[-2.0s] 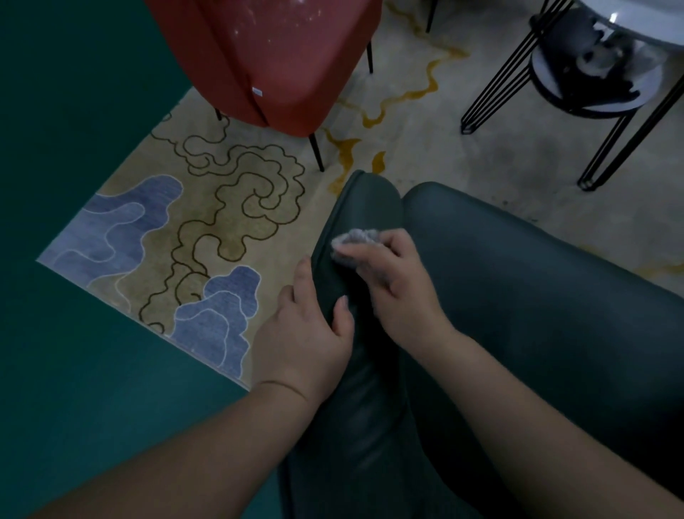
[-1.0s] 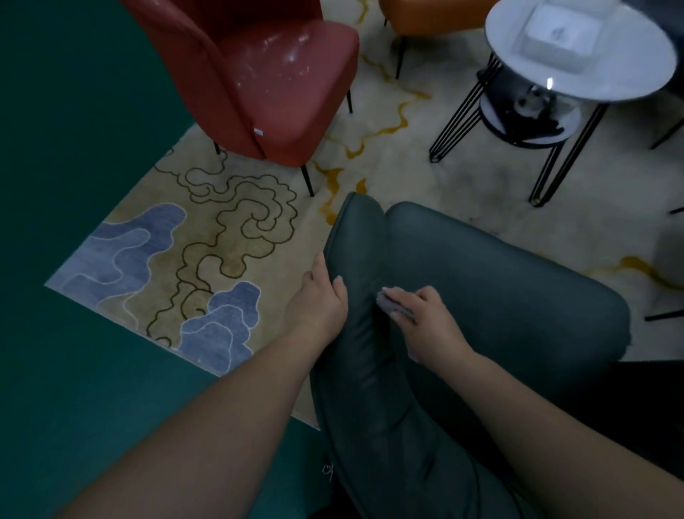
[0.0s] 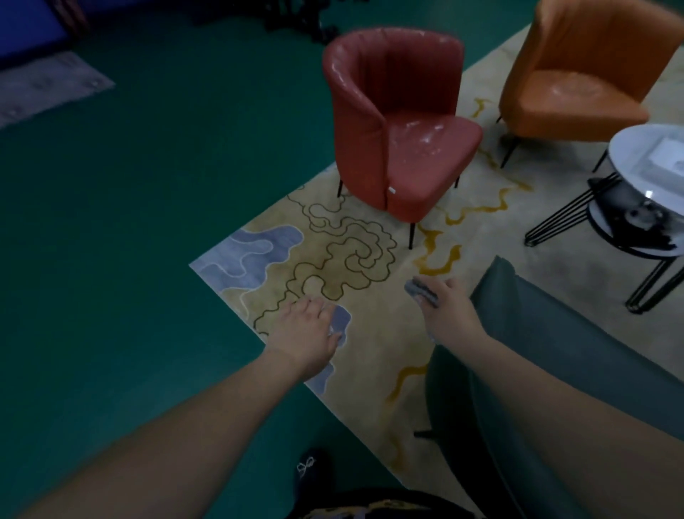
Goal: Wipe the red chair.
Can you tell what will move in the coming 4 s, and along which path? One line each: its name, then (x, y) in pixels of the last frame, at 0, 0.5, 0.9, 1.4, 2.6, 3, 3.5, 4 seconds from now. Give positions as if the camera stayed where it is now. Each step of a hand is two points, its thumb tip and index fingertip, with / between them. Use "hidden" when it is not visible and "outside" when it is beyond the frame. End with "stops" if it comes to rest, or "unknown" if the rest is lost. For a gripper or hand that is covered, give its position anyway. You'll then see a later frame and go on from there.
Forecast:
small grey cleaning cloth: (420, 291) (382, 224) (387, 155) (414, 116) (501, 88) (491, 67) (456, 54) (419, 71)
left hand: (341, 326)/(332, 295) (296, 234)/(291, 212) (329, 163)/(326, 145) (362, 123)/(363, 110) (449, 93)/(443, 88) (437, 90)/(430, 85) (420, 79)/(406, 77) (407, 97)/(389, 99)
right hand: (418, 288)/(416, 271) (378, 222)/(380, 208) (387, 156)/(386, 144) (410, 116)/(413, 108) (499, 85)/(500, 82) (489, 66)/(488, 62) (456, 56)/(451, 51) (422, 73)/(412, 70)

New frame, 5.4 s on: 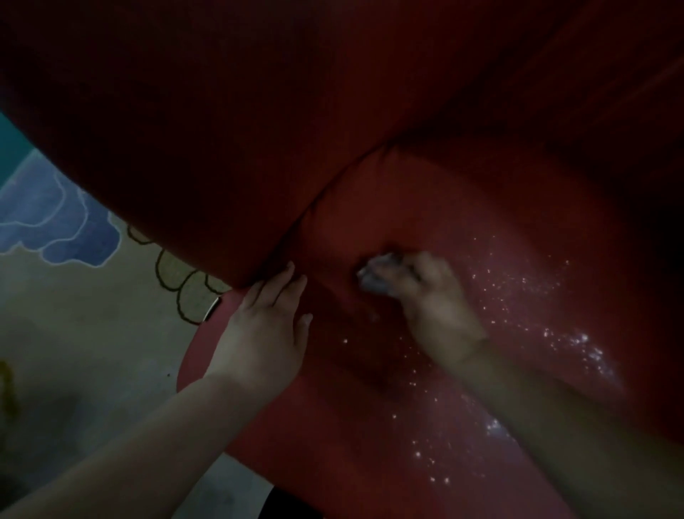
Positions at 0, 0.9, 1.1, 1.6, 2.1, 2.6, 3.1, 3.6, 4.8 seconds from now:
small grey cleaning cloth: (378, 275) (380, 292) (336, 353) (389, 357) (440, 318) (458, 267) (496, 246) (523, 248) (526, 220)
left hand: (310, 309)/(304, 265) (310, 384)/(286, 308) (308, 388)/(286, 310) (314, 371)/(298, 304) (359, 335)/(345, 275) (393, 302)/(380, 245) (418, 285)/(403, 225) (463, 261)/(453, 198) (477, 256)/(465, 195)
right hand: (396, 287)/(374, 258) (386, 299)/(374, 273) (348, 374)/(316, 349) (393, 371)/(376, 349) (431, 336)/(423, 312) (472, 284)/(456, 253) (502, 264)/(496, 229) (521, 264)/(526, 231) (533, 233)/(523, 210)

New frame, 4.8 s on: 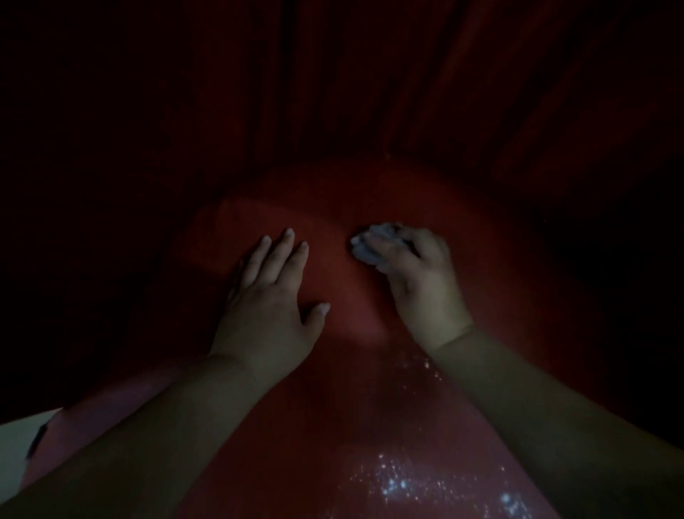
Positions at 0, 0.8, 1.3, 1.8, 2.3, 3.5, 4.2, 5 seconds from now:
small grey cleaning cloth: (377, 244) (457, 248) (452, 311) (412, 359) (426, 371) (537, 440) (632, 494) (580, 493)
left hand: (329, 300)/(304, 234) (363, 317)/(347, 249) (355, 333)/(347, 264) (350, 367)/(347, 297) (370, 393)/(371, 322) (425, 403)/(434, 337) (461, 409)/(474, 345) (404, 403)/(425, 348)
right hand: (388, 257)/(373, 234) (453, 254)/(453, 234) (455, 325)/(452, 301) (410, 381)/(413, 349) (421, 385)/(426, 357) (539, 462)/(544, 432) (633, 518)/(658, 493) outside/(595, 486)

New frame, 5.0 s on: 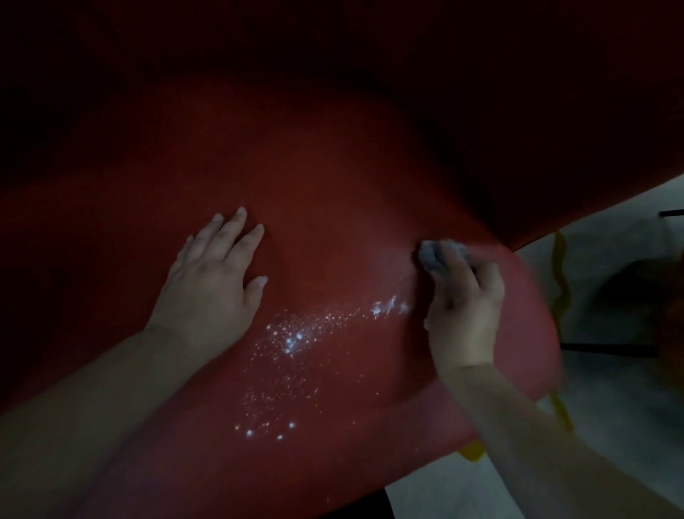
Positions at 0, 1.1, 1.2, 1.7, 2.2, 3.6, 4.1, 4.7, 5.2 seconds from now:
small grey cleaning cloth: (439, 258) (337, 275) (321, 323) (316, 306) (264, 289) (242, 426) (303, 398) (266, 434) (303, 436)
left hand: (263, 276)/(258, 222) (214, 399)/(188, 344) (212, 403)/(186, 349) (189, 438)/(162, 382) (190, 440)/(164, 385) (200, 503)/(165, 444) (205, 498)/(173, 443) (221, 506)/(168, 452) (287, 492)/(234, 423)
right hand: (446, 278)/(445, 245) (353, 291)/(336, 266) (336, 339)/(313, 315) (334, 319)/(313, 292) (283, 306)/(264, 277) (263, 439)/(240, 408) (320, 415)/(302, 387) (275, 458)/(259, 427) (320, 450)/(299, 425)

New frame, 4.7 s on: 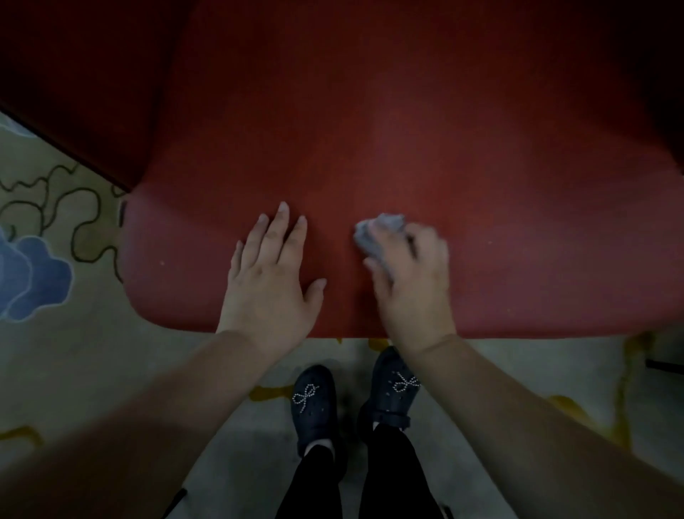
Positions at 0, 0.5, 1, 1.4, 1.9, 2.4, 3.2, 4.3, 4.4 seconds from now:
small grey cleaning cloth: (378, 234) (408, 251) (464, 238) (510, 210) (451, 208) (400, 169) (347, 262) (420, 60) outside
left hand: (322, 277)/(297, 214) (380, 291)/(355, 214) (414, 261)/(400, 189) (421, 244)/(408, 182) (406, 234)/(397, 177) (309, 231)/(290, 175) (257, 258)/(230, 210) (80, 194)/(43, 112) outside
right hand: (377, 262)/(376, 224) (418, 271)/(410, 238) (472, 259)/(465, 224) (515, 235)/(513, 195) (472, 219)/(447, 195) (408, 196)/(401, 149) (370, 277)/(335, 254) (426, 81)/(405, 3) outside

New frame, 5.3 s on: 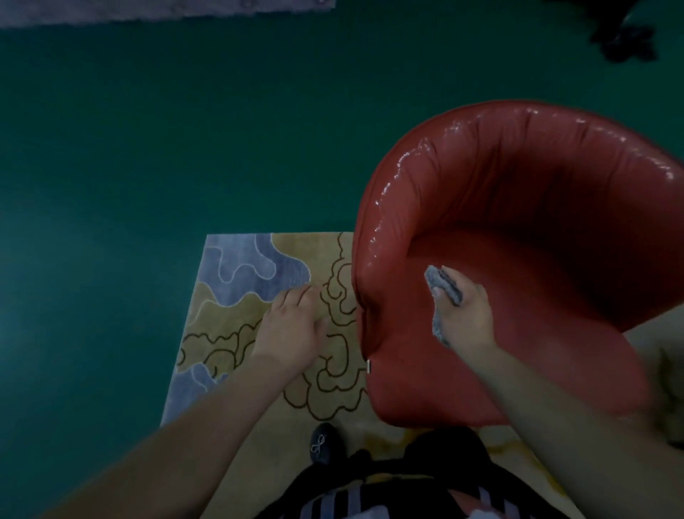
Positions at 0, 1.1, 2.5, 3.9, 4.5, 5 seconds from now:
small grey cleaning cloth: (441, 289) (409, 249) (376, 230) (387, 198) (398, 182) (394, 185)
left hand: (325, 314)/(315, 282) (359, 233)/(369, 199) (361, 240)/(372, 202) (367, 224)/(370, 179) (376, 195)/(383, 155) (382, 181)/(393, 145)
right hand: (439, 289)/(445, 267) (406, 242)/(420, 234) (373, 235)/(382, 216) (385, 202)/(388, 183) (395, 187)/(398, 169) (390, 192)/(393, 174)

